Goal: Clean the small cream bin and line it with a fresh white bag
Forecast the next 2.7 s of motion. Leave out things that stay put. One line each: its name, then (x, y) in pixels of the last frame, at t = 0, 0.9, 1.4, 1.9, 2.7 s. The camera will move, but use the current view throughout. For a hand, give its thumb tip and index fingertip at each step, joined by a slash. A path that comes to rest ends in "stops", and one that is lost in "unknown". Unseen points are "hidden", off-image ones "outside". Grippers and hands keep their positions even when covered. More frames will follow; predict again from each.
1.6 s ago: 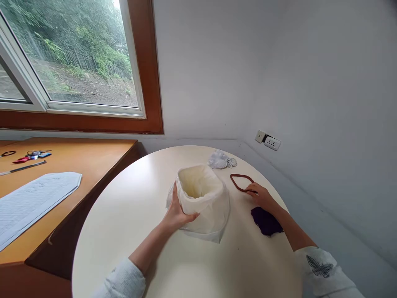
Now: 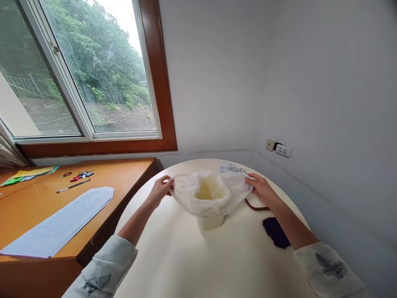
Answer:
empty white plastic bag: (210, 194) (206, 209) (183, 202) (167, 203) (150, 204)
left hand: (177, 179)/(174, 184) (164, 210)/(176, 198) (175, 191)/(173, 188) unknown
right hand: (245, 178)/(245, 178) (240, 210)/(243, 206) (219, 198)/(211, 196) (216, 203)/(213, 196) (215, 205)/(213, 203)

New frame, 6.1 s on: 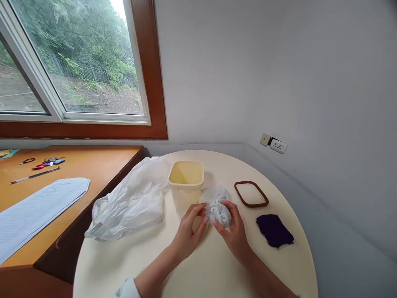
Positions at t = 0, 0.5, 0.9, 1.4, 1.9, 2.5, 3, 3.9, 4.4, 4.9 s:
white plastic bag with paper scraps: (216, 207) (212, 209) (211, 206) (213, 206) (213, 206) (211, 207) (211, 206) (213, 208) (214, 209) (216, 217)
left hand: (205, 220)/(208, 206) (207, 222)/(210, 213) (204, 219)/(207, 212) (206, 216)/(204, 215) (209, 222)/(203, 221) (204, 212)/(198, 220) (200, 207)/(192, 218) (202, 210)/(194, 221) (199, 212)/(191, 222) (204, 243)/(195, 239)
right hand: (216, 220)/(221, 204) (220, 219)/(213, 209) (213, 223)/(210, 212) (214, 221)/(214, 218) (217, 220)/(215, 221) (215, 222)/(209, 221) (212, 226)/(208, 222) (218, 226)/(216, 227) (223, 224)/(227, 230) (230, 214)/(232, 209)

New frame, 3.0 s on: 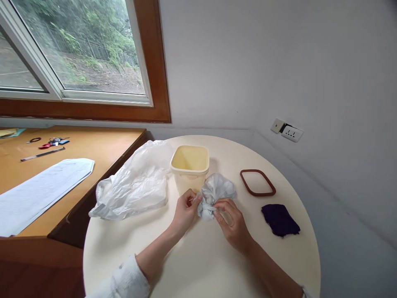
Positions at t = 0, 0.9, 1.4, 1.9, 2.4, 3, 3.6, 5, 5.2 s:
white plastic bag with paper scraps: (216, 195) (218, 196) (218, 197) (220, 206) (218, 213) (222, 247) (225, 200) (213, 121) (211, 139)
left hand: (204, 195)/(195, 204) (206, 198)/(197, 208) (203, 200)/(194, 208) (207, 229)/(198, 226) (214, 209)/(208, 216) (220, 221)/(227, 210) (203, 214)/(204, 218) (193, 123)/(195, 128) (193, 149)/(191, 149)
right hand: (216, 214)/(212, 209) (222, 214)/(220, 215) (228, 212)/(231, 218) (236, 203)/(238, 198) (238, 202)/(236, 197) (232, 223)/(221, 218) (287, 165)/(271, 157) (256, 125)/(255, 121) (245, 134)/(244, 131)

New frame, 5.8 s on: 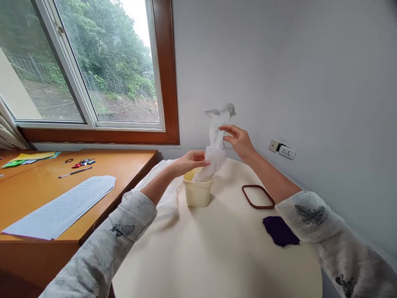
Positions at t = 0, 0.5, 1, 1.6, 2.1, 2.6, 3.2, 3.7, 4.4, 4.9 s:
small cream bin: (198, 188) (198, 188) (198, 188) (198, 188) (198, 188) (198, 188) (198, 188) (202, 187) (217, 209) (219, 209)
white plastic bag with paper scraps: (215, 149) (200, 145) (200, 150) (200, 213) (204, 209) (199, 210) (200, 192) (204, 196) (220, 215) (222, 216)
left hand: (211, 162)/(214, 162) (208, 149)/(206, 148) (171, 134)/(170, 133) (157, 203)/(157, 205) (186, 216)/(191, 205) (192, 186)/(191, 188) (179, 166)/(176, 169) (188, 169)/(188, 172) (205, 191)/(204, 195) unknown
right hand: (226, 138)/(220, 130) (209, 144)/(209, 136) (235, 137)/(234, 139) (240, 206)/(237, 209) (204, 234)/(207, 218) (202, 215)/(209, 198) (226, 174)/(224, 171) (217, 169)/(216, 171) unknown

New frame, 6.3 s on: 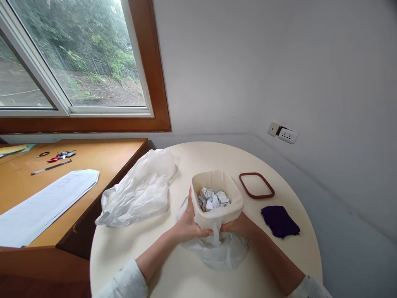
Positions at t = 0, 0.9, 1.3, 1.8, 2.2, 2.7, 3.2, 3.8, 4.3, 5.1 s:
small cream bin: (216, 205) (216, 205) (216, 205) (216, 205) (215, 204) (215, 204) (199, 195) (207, 199) (205, 200) (208, 198)
white plastic bag with paper scraps: (217, 220) (217, 219) (217, 219) (215, 224) (214, 222) (213, 219) (203, 204) (207, 207) (205, 211) (210, 208)
left hand: (213, 233)/(190, 185) (196, 226)/(181, 180) (200, 216)/(189, 176) unknown
right hand: (218, 231)/(213, 204) (236, 223)/(232, 190) (229, 183)/(226, 182) (211, 208)/(205, 208) (216, 185)/(214, 187) (238, 218)/(236, 221) (237, 184)/(233, 181) (217, 203)/(216, 188) (221, 200)/(217, 188) (218, 204)/(220, 188)

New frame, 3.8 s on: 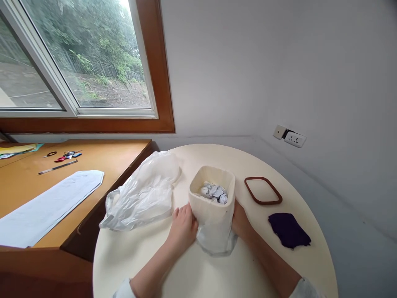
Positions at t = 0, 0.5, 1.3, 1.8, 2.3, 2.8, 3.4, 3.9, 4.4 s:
brown square rim ring: (263, 190) (263, 190) (263, 190) (263, 190) (263, 190) (250, 186) (227, 151) (209, 160) (211, 166)
left hand: (195, 220)/(199, 209) (186, 243)/(190, 225) unknown

